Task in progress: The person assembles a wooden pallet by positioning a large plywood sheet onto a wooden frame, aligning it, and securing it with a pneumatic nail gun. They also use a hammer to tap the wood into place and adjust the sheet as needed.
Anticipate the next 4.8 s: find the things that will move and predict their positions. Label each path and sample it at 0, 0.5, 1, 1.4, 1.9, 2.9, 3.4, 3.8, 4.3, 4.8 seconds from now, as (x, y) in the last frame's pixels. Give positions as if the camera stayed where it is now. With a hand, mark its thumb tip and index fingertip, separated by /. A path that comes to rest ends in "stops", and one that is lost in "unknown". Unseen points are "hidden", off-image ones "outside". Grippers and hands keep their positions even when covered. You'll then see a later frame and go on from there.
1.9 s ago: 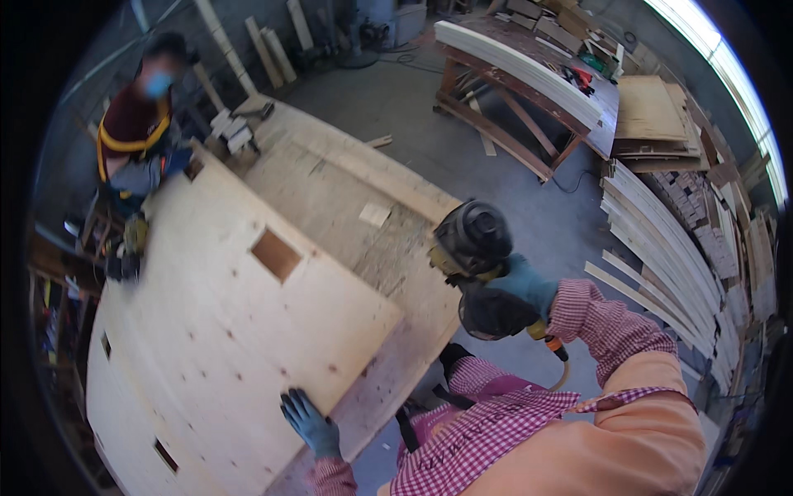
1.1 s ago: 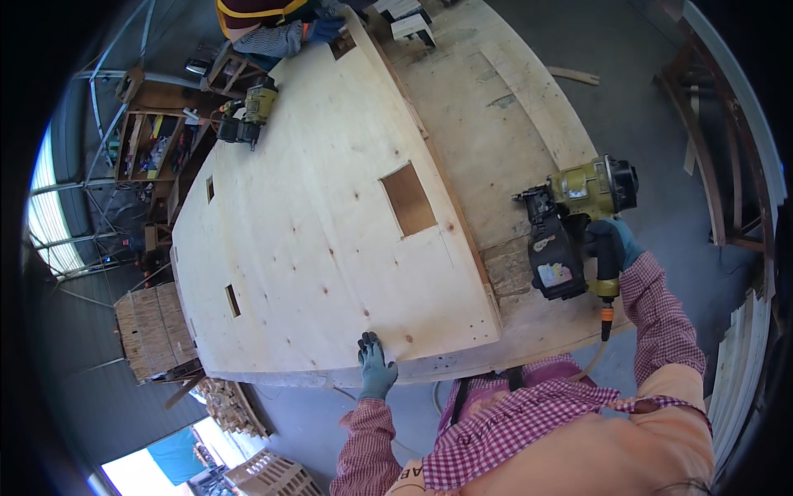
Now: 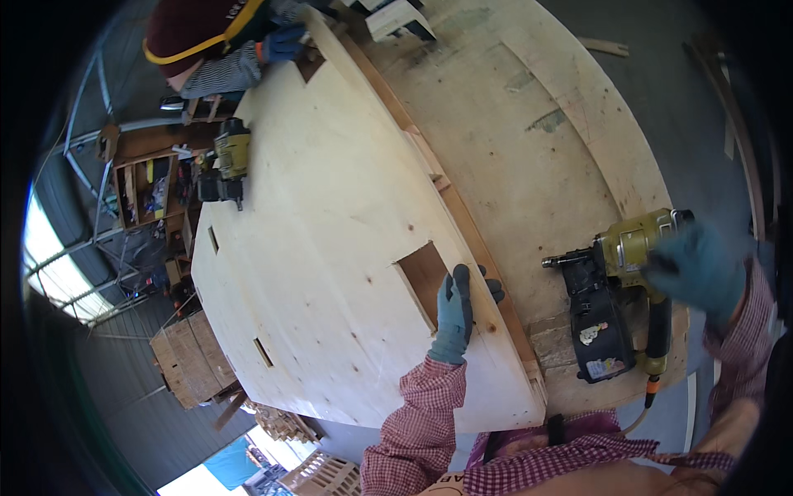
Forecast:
right hand: (655, 275)/(662, 254) (424, 189)/(401, 128) (427, 185)/(398, 133) (426, 184)/(398, 134) (425, 188)/(400, 134) (419, 187)/(401, 133) (421, 186)/(398, 134) (422, 186)/(399, 134) (422, 188)/(398, 134) (426, 184)/(403, 129)

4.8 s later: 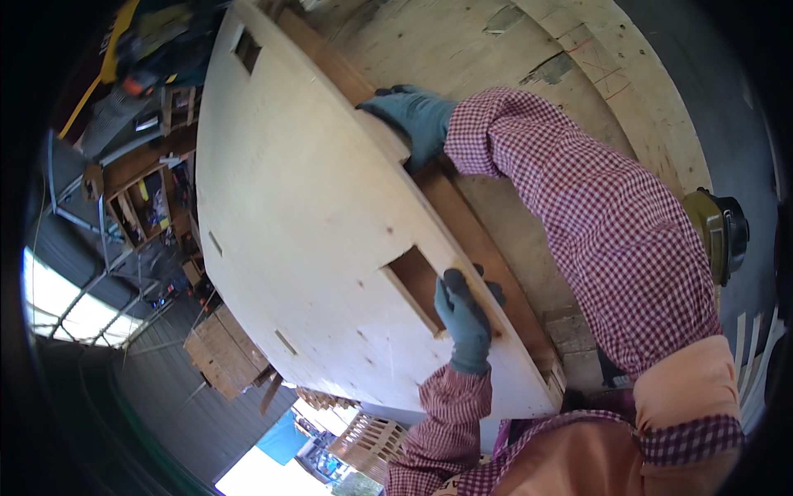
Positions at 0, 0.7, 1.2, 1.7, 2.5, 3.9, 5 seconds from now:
olive and black pneumatic nail gun: (710, 236) (710, 236) (660, 297) (646, 317) (289, 240) (324, 262) (459, 248)
left hand: (449, 270)/(471, 269) (473, 270)/(424, 256) (439, 315)/(396, 304) (446, 318)/(401, 305) (458, 314)/(409, 299) (458, 314)/(410, 299) (453, 309)/(402, 294)
right hand: (403, 165)/(364, 106) (722, 305)/(733, 275) (677, 272)/(658, 264) (659, 308)/(654, 293) (332, 195)/(350, 161) (389, 180)/(379, 118) (581, 128)/(585, 159)

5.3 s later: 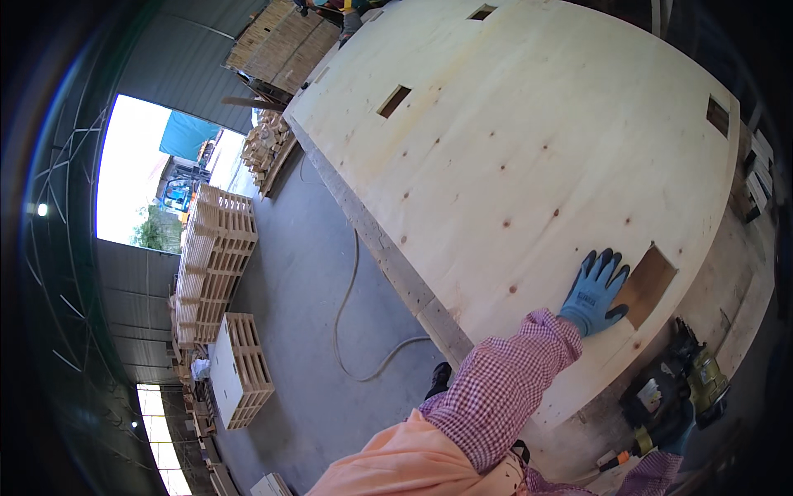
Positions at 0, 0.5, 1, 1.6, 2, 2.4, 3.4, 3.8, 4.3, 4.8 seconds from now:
olive and black pneumatic nail gun: (679, 382) (659, 400) stops
left hand: (623, 309)/(626, 266) (543, 349)/(555, 349) (295, 370)/(298, 368) (306, 344)/(314, 343) (294, 303)/(298, 303) (267, 232)/(271, 231) (294, 134)/(304, 141) (312, 110)/(322, 114) (311, 104)/(320, 108) (305, 106)/(313, 110)
right hand: (688, 401)/(683, 396) (604, 493)/(615, 484) (416, 378)/(421, 368) (410, 286)/(414, 290) (335, 218)/(340, 218) (329, 215)/(333, 216) (327, 162)/(332, 162) (327, 205)/(332, 210) (320, 221)/(321, 225) (319, 223)/(324, 225)

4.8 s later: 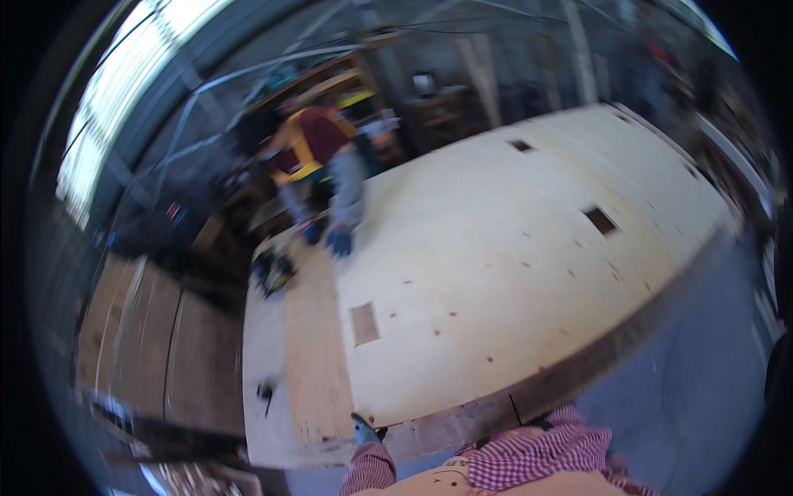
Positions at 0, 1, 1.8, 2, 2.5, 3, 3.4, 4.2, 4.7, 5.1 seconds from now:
left hand: (351, 414)/(362, 414) (359, 418)/(374, 422) (364, 416)/(378, 421) (363, 419)/(377, 423) (358, 420)/(371, 419) (355, 413)/(362, 415) (357, 410)/(361, 414) (491, 398)/(469, 389) (564, 280)/(540, 281) (583, 226)/(562, 238)
right hand: (613, 436)/(612, 434) (553, 302)/(556, 283) (371, 149)/(377, 121) (404, 217)/(405, 181) (542, 351)/(548, 326) (535, 369)/(546, 337) (534, 368)/(545, 338) (599, 386)/(604, 363) (689, 422)/(688, 420) (678, 424)/(677, 419)

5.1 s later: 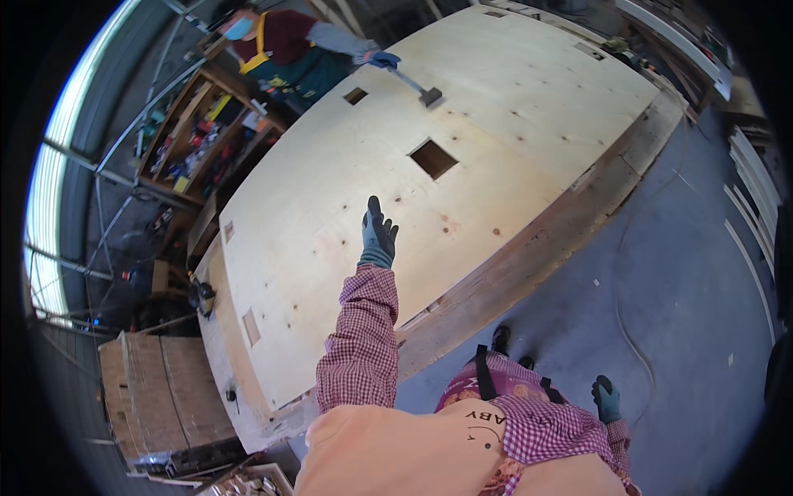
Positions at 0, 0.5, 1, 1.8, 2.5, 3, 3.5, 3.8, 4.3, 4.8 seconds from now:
metal-handled hammer: (419, 89) (419, 89) (477, 134) (689, 77) (674, 95) (679, 83) (690, 85) (680, 78) (680, 81) (702, 91)
left hand: (373, 199)/(374, 207) (474, 153)/(449, 143) (474, 154)/(455, 147) (669, 75)/(666, 84) (622, 117)/(620, 98) stops
right hand: (597, 385)/(599, 376) (609, 400)/(610, 395) (640, 399)/(636, 403) (665, 110)/(661, 101) (654, 128)/(647, 130) (660, 119)/(655, 123) (685, 131)/(679, 134) (668, 121)/(665, 128) (665, 123)/(663, 128) (703, 136)/(700, 138)

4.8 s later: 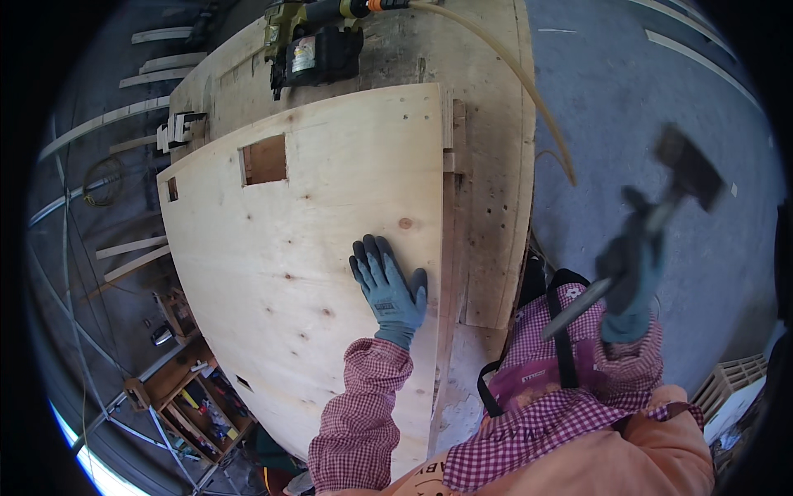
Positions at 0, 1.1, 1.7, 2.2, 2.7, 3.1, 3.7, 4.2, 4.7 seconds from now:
metal-handled hammer: (669, 202) (590, 237) (680, 296) (608, 191) (584, 148) (509, 113) (531, 96) (548, 145) (502, 241)
right hand: (636, 220)/(626, 192) (599, 238)/(582, 235) (685, 290)/(681, 286) (593, 177)/(577, 175) (560, 147)/(549, 149) (497, 135)/(492, 140) (508, 132)/(512, 136) (500, 179)/(502, 178) (499, 293)/(500, 284)

